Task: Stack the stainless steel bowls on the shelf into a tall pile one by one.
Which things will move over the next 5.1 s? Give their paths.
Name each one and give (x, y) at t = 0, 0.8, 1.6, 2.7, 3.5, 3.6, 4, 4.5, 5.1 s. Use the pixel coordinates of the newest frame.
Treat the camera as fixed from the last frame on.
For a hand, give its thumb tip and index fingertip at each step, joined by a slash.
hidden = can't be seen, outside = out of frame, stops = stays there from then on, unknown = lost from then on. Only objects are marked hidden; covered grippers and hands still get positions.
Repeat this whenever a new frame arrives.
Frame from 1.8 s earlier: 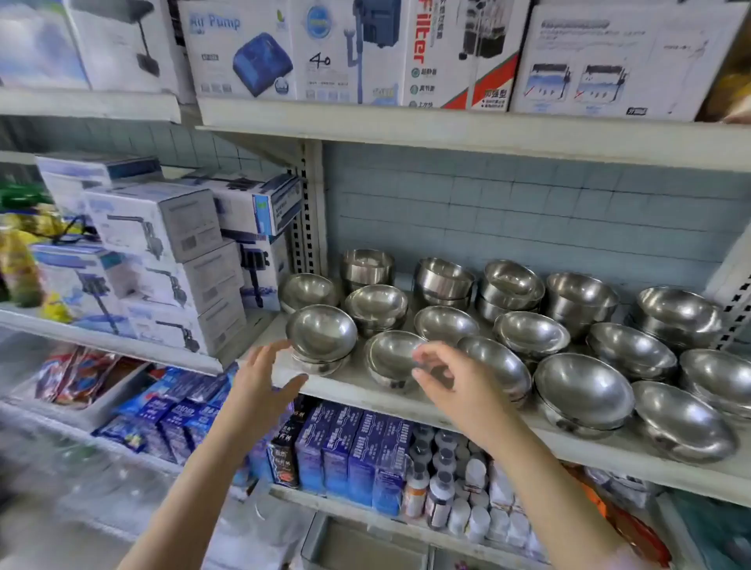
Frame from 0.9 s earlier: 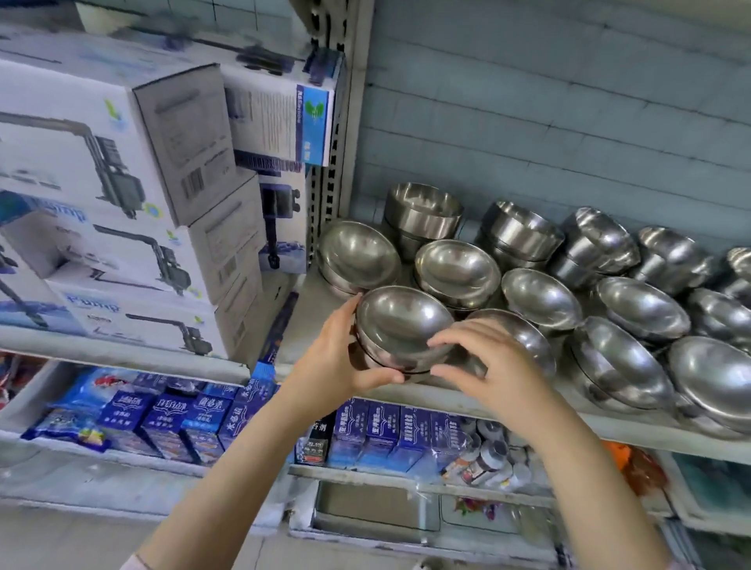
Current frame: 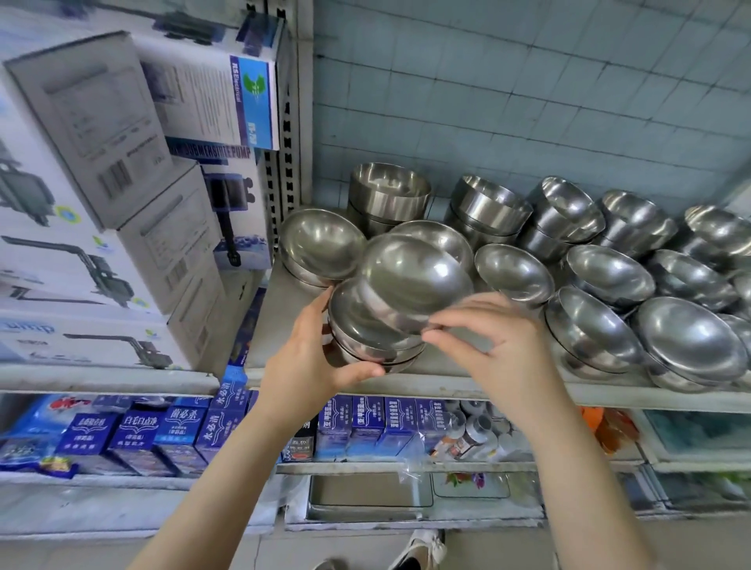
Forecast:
pair of nested shallow steel bowls: (372, 330) (382, 345) (380, 348) (375, 353) (382, 353) (379, 354) (378, 357) (391, 351) (437, 317)
shallow steel bowl: (413, 281) (385, 301) (384, 301) (377, 335) (380, 336) (378, 337) (380, 338) (387, 333) (431, 303)
shallow steel bowl: (514, 274) (513, 272) (500, 305) (381, 290) (376, 304) (377, 318) (381, 319) (386, 315) (427, 288)
shallow steel bowl: (439, 241) (439, 241) (439, 241) (439, 241) (411, 240) (392, 263) (388, 269) (393, 267) (433, 242)
shallow steel bowl: hidden hidden hidden hidden hidden hidden hidden (462, 293) (501, 328)
left hand: (387, 373)/(332, 285) (390, 371)/(332, 289) (389, 372)/(332, 290) (384, 371)/(328, 292) (386, 370)/(326, 296) (383, 368)/(326, 296) (381, 367)/(324, 294) (397, 367)/(333, 299) (441, 333)/(378, 278)
right hand: (424, 339)/(423, 323) (487, 288)/(503, 259) (508, 330)/(513, 317) (458, 283)/(450, 257) (451, 286)/(449, 278) (429, 300)/(429, 295) (461, 283)/(453, 247) (486, 312)/(482, 327) (515, 371)/(520, 367)

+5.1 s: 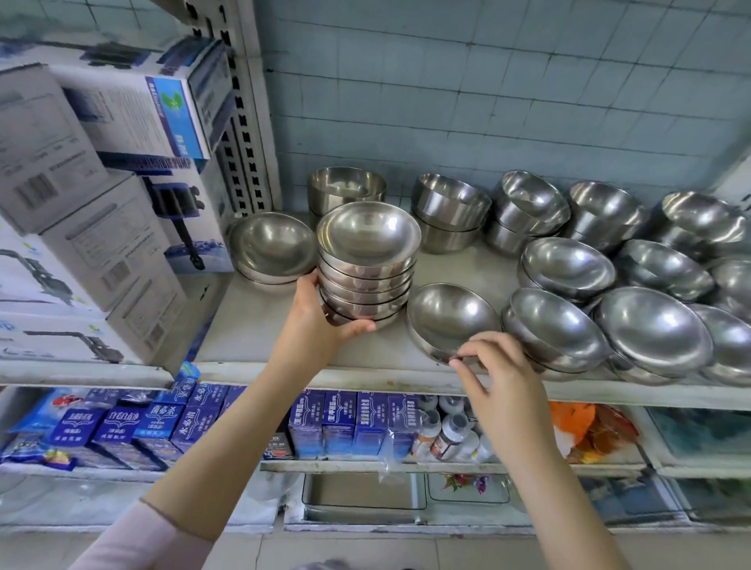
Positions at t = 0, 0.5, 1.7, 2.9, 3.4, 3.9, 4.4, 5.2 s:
pair of nested shallow steel bowls: (365, 310) (379, 292) stops
shallow steel bowl: (365, 297) (382, 278) stops
shallow steel bowl: (366, 283) (383, 262) stops
shallow steel bowl: (368, 239) (388, 223) stops
shallow steel bowl: (452, 322) (445, 330) (310, 323) (310, 356) (306, 356) (296, 356) (287, 353) (284, 346)
shallow steel bowl: (273, 244) (273, 244) (253, 256) (314, 310) (317, 310) (306, 324) (292, 339) (284, 333)
shallow steel bowl: (271, 279) (271, 279) (271, 279) (271, 279) (259, 266) (285, 262) (288, 294) (283, 296)
left hand: (380, 327)/(326, 276) (388, 307)/(339, 256) (249, 296)/(240, 290) (274, 340)/(282, 305) (244, 302)/(244, 300) (246, 287)/(259, 286) (246, 320)/(256, 324) (286, 354)/(256, 296)
right hand: (455, 364)/(460, 360) (438, 374)/(457, 364) (322, 366)/(346, 333) (321, 368)/(348, 312) (313, 370)/(350, 319) (304, 369)/(338, 314) (292, 359)/(325, 302) (507, 337)/(532, 319)

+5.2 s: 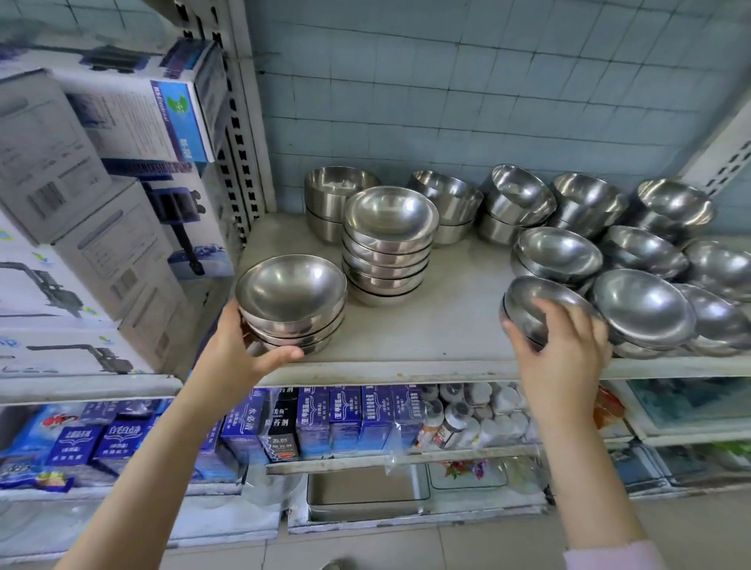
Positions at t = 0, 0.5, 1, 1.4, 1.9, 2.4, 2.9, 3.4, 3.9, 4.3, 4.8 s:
shallow steel bowl: (296, 346) (299, 345) (304, 346) (301, 347) (298, 348) (301, 344) (289, 333) (285, 327) (279, 327) stops
shallow steel bowl: (295, 333) (298, 332) (299, 333) (298, 335) (295, 337) (297, 334) (284, 322) (281, 316) stops
shallow steel bowl: (291, 296) (293, 293) (292, 310) (296, 320) (294, 322) (296, 320) (282, 310) (278, 304) (273, 299) stops
shallow steel bowl: (549, 309) (521, 286) (276, 249) (280, 276) (286, 276) (292, 277) (270, 285) stops
shallow steel bowl: (522, 335) (522, 335) (522, 335) (522, 335) (502, 304) (471, 319) (268, 245) stops
left hand: (299, 354)/(264, 298) (309, 352)/(254, 298) (308, 347)/(257, 296) (308, 346)/(258, 290) (301, 348)/(258, 291) (306, 348)/(258, 295) (301, 333)/(244, 286) (298, 330)/(239, 284) (324, 375)/(307, 337) (483, 359)/(458, 300) (562, 293)/(521, 244)
right hand: (510, 323)/(534, 304) (507, 312)/(506, 306) (315, 294)/(313, 288) (311, 309)/(307, 304) (469, 326)/(495, 307) (466, 348)/(471, 333) (293, 283)/(286, 274) (279, 287)/(269, 273) (433, 340)/(441, 314) (618, 349)/(673, 326) (622, 336)/(680, 279)

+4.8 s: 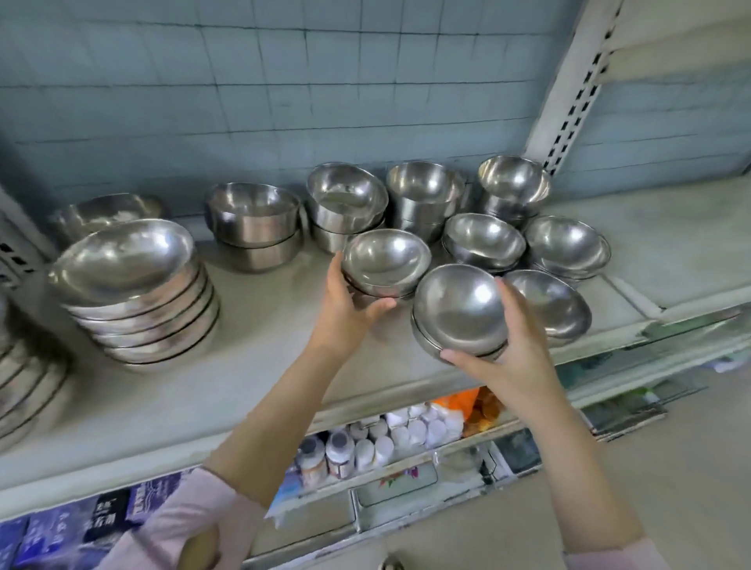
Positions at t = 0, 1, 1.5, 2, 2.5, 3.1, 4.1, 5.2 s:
pair of nested shallow steel bowls: (386, 266) (293, 305) (301, 322) (305, 323) (305, 321) (308, 322) (311, 326) (339, 318)
shallow steel bowl: (460, 309) (310, 254) (300, 278) (303, 279) (304, 279) (303, 279) (313, 311) (336, 304)
shallow steel bowl: (444, 349) (444, 349) (444, 349) (445, 317) (411, 301) (401, 247) (314, 268) (329, 285)
shallow steel bowl: (483, 240) (483, 240) (483, 240) (483, 240) (483, 240) (483, 240) (483, 240) (330, 231)
left hand: (393, 306)/(347, 256) (308, 336)/(261, 289) (310, 337)/(260, 291) (312, 338)/(257, 292) (310, 340)/(257, 293) (310, 339)/(257, 292) (325, 340)/(269, 295) (344, 336)/(287, 296)
right hand: (442, 352)/(496, 274) (307, 293)/(330, 227) (298, 315)/(315, 244) (402, 330)/(433, 257) (390, 338)/(396, 288) (379, 286)/(434, 210) (412, 271)/(446, 225) (358, 273)/(351, 263)

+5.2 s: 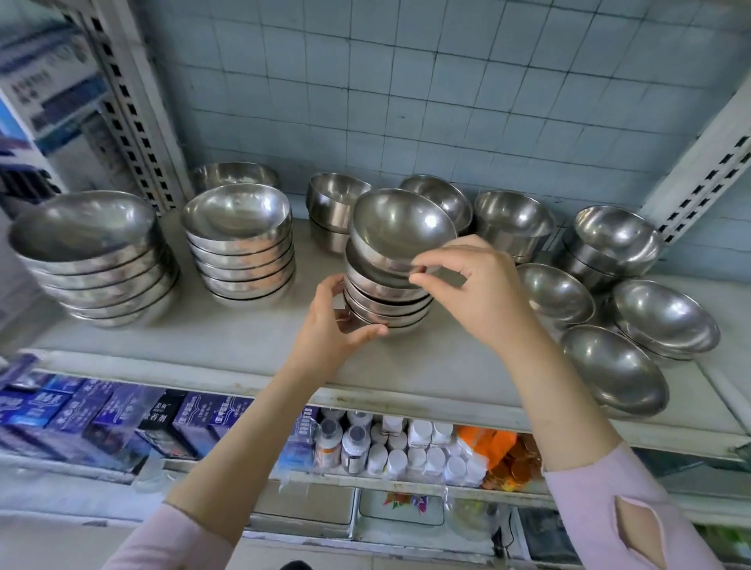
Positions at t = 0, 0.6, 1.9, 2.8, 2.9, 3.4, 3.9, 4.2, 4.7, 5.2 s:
pair of nested shallow steel bowls: (387, 314) (370, 310) (336, 297) (354, 298) stops
shallow steel bowl: (388, 301) (371, 297) (340, 285) stops
shallow steel bowl: (387, 282) (370, 282) (339, 270) (345, 266) stops
shallow steel bowl: (402, 232) (376, 240) (345, 230) stops
shallow steel bowl: (553, 296) (553, 296) (553, 296) (565, 296) (566, 297) (614, 341) (591, 347) (590, 348) (571, 332) (572, 331)
shallow steel bowl: (614, 370) (614, 370) (614, 370) (612, 371) (610, 371) (559, 386) (551, 387) (551, 388) (542, 367) (546, 367)
shallow steel bowl: (664, 316) (664, 316) (664, 316) (664, 316) (664, 316) (664, 316) (664, 316) (664, 316) (660, 317) (684, 292)
left hand: (387, 331)/(348, 281) (375, 322)/(335, 275) (358, 306)/(304, 269) (549, 328)/(517, 272) (546, 327)/(528, 276) (570, 372)/(542, 305) (574, 386)/(524, 317) (581, 395)/(513, 315) (562, 378)/(517, 313) (558, 379)/(527, 316)
right hand: (415, 275)/(411, 264) (401, 274)/(392, 272) (366, 279)/(405, 232) (625, 425)/(659, 351) (637, 427)/(658, 350) (576, 406)/(597, 341) (578, 405)/(587, 346) (595, 407)/(598, 344) (653, 347)/(722, 304) (698, 331)/(737, 274)

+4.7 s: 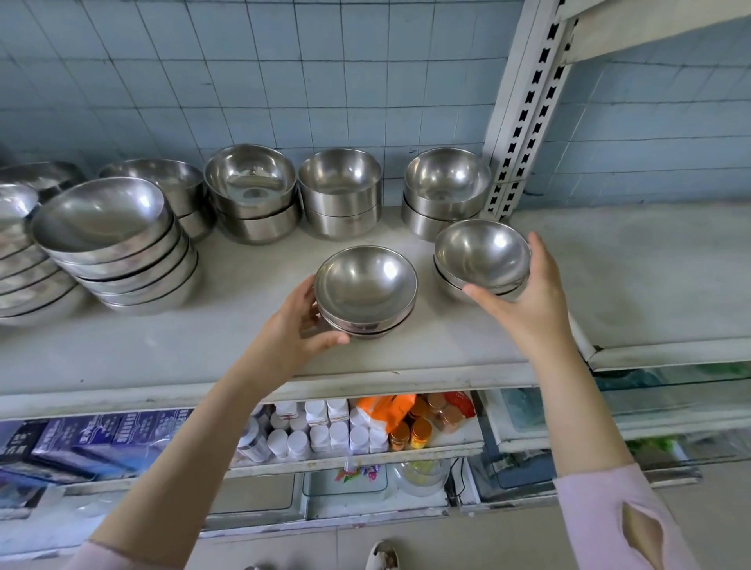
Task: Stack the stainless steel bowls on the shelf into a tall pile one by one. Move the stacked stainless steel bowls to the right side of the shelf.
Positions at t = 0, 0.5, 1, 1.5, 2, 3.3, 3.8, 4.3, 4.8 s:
shallow steel bowl: (365, 288) (364, 286) (365, 317) (366, 316) (362, 313) (234, 307) (241, 306) stops
shallow steel bowl: (365, 328) (365, 327) (365, 330) (367, 329) (363, 326) (239, 318) (248, 319) stops
shallow steel bowl: (481, 255) (467, 226) (368, 275) (368, 275) (365, 273) (235, 294) stops
shallow steel bowl: (472, 290) (472, 290) (472, 290) (476, 266) (472, 239) (227, 252) (219, 255) stops
pair of nested deep steel bowls: (446, 190) (446, 190) (446, 190) (446, 190) (446, 190) (446, 190) (446, 190) (448, 189) (451, 240)
left hand: (356, 337)/(331, 276) (354, 339)/(336, 278) (352, 337)/(334, 285) (352, 339)/(332, 284) (350, 335)/(326, 279) (238, 325)/(204, 283) (287, 340)/(259, 333) (375, 223)/(303, 206) (375, 230)/(345, 241)
right hand: (465, 287)/(532, 232) (454, 265)/(517, 198) (358, 318)/(409, 241) (449, 289)/(530, 230) (440, 270)/(518, 219) (222, 299)/(263, 192) (393, 251)/(430, 210) (433, 228)/(484, 161) (451, 295)/(465, 222)

